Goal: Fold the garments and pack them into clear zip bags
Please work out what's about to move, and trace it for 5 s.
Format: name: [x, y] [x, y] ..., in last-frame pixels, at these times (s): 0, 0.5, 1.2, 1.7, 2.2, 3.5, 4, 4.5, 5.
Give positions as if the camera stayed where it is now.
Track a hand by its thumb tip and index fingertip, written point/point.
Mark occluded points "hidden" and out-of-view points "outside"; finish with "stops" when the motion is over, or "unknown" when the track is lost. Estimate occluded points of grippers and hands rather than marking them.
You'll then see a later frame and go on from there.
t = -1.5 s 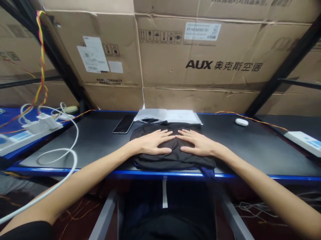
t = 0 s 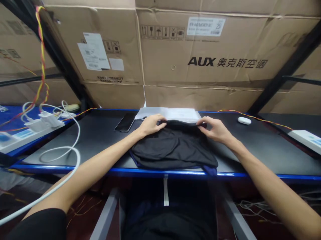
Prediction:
black garment: [175, 143] [174, 146] [175, 144] [175, 138] [168, 139] [179, 137] [180, 136] [201, 142] [192, 141]
left hand: [166, 124]/[166, 121] [159, 136]/[162, 136] [150, 150]/[150, 150] [152, 134]/[151, 132] [144, 135]/[130, 139] [167, 131]/[159, 133] [165, 135]/[159, 135] [199, 145]/[198, 135] [180, 146]/[182, 132]
right hand: [200, 127]/[197, 126] [196, 140]/[192, 140] [207, 158]/[200, 155] [200, 141]/[202, 140] [178, 149]/[172, 136] [197, 143]/[190, 135] [201, 142]/[196, 133] [214, 143]/[209, 136] [208, 136]/[200, 127]

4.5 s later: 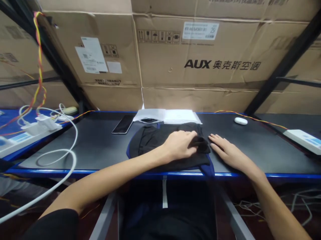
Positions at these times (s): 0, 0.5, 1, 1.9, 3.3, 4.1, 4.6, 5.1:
black garment: [198, 143] [189, 142] [189, 142] [189, 142] [172, 142] [170, 131] stops
clear zip bag: [181, 116] [181, 116] [181, 116] [182, 121] [171, 122] [168, 121] stops
left hand: [196, 146]/[195, 136] [178, 147]/[180, 133] [164, 144]/[164, 133] [164, 128]/[173, 126] [161, 134]/[165, 131] [160, 132]/[161, 132] stops
right hand: [211, 143]/[206, 136] [205, 137]/[197, 128] [187, 151]/[180, 138] [192, 155]/[181, 137] [179, 150]/[167, 141] [172, 132]/[167, 130] [174, 143]/[166, 128] unknown

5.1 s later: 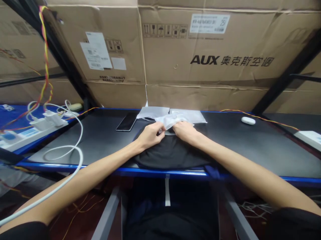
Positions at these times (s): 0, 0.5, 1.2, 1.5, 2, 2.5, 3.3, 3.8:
left hand: [163, 132]/[165, 132] [162, 133]/[165, 133] [156, 130]/[170, 125] [155, 131]/[168, 129] [186, 136]/[186, 134] [182, 133]/[178, 135] [153, 128]/[153, 131] [167, 130]/[177, 123]

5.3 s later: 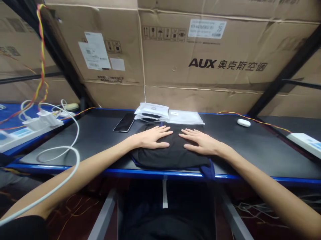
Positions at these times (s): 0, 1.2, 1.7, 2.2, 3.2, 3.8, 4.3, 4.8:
black garment: [173, 148] [172, 146] [171, 149] [172, 148] [165, 136] [165, 137] [186, 140] [181, 139]
left hand: [169, 147]/[173, 133] [165, 123]/[167, 124] [161, 135]/[165, 137] [141, 164]/[142, 160] [146, 134]/[134, 134] [143, 129]/[138, 130] [183, 140]/[180, 138] [172, 135]/[162, 135]
right hand: [184, 147]/[179, 135] [200, 128]/[196, 127] [199, 144]/[192, 141] [204, 164]/[199, 162] [182, 142]/[180, 138] [174, 152]/[170, 140] [195, 145]/[190, 136] [195, 146]/[190, 137]

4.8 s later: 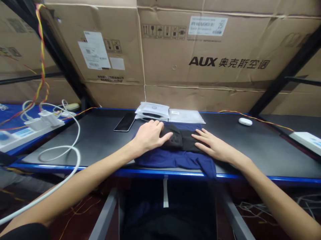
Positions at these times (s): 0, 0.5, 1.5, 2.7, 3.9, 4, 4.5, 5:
black garment: [182, 139] [181, 139] [194, 142] [194, 142] [194, 139] [195, 137] [178, 140] [176, 134]
clear zip bag: [186, 117] [186, 117] [186, 117] [186, 117] [171, 124] [171, 124] [175, 123] [175, 122]
left hand: [172, 135]/[163, 134] [167, 133]/[162, 134] [171, 148]/[174, 134] [178, 131]/[176, 124] [169, 133]/[164, 137] [169, 133]/[164, 136] [167, 134]/[171, 131] [165, 133]/[168, 130]
right hand: [196, 146]/[191, 136] [202, 145]/[197, 133] [203, 144]/[196, 132] [196, 158]/[186, 139] [198, 143]/[188, 137] [200, 140]/[190, 134] [184, 147]/[173, 139] [181, 137]/[172, 133]

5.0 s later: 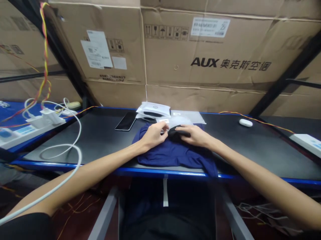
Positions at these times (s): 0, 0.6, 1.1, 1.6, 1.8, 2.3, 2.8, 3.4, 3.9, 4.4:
black garment: [177, 134] [176, 132] [172, 127] [172, 125] [172, 125] [174, 128] [175, 128] [172, 125] [177, 127] [176, 128]
clear zip bag: [176, 121] [176, 122] [175, 122] [174, 122] [175, 122] [177, 126] [177, 126] [172, 125] [176, 127] [176, 128]
left hand: [166, 132]/[169, 130] [166, 133]/[167, 133] [166, 133]/[167, 133] [166, 134]/[168, 134] [165, 134]/[167, 134] [158, 131]/[171, 128] [163, 132]/[173, 129] [186, 140]/[185, 139] [177, 137]/[175, 138] [151, 131]/[153, 132]
right hand: [182, 137]/[173, 133] [176, 138]/[173, 133] [172, 131]/[172, 127] [177, 129]/[172, 129] [176, 130]/[173, 128] [196, 135]/[191, 132] [194, 138]/[189, 138] [191, 140]/[188, 141] [194, 140]/[191, 142] [197, 139]/[197, 143]

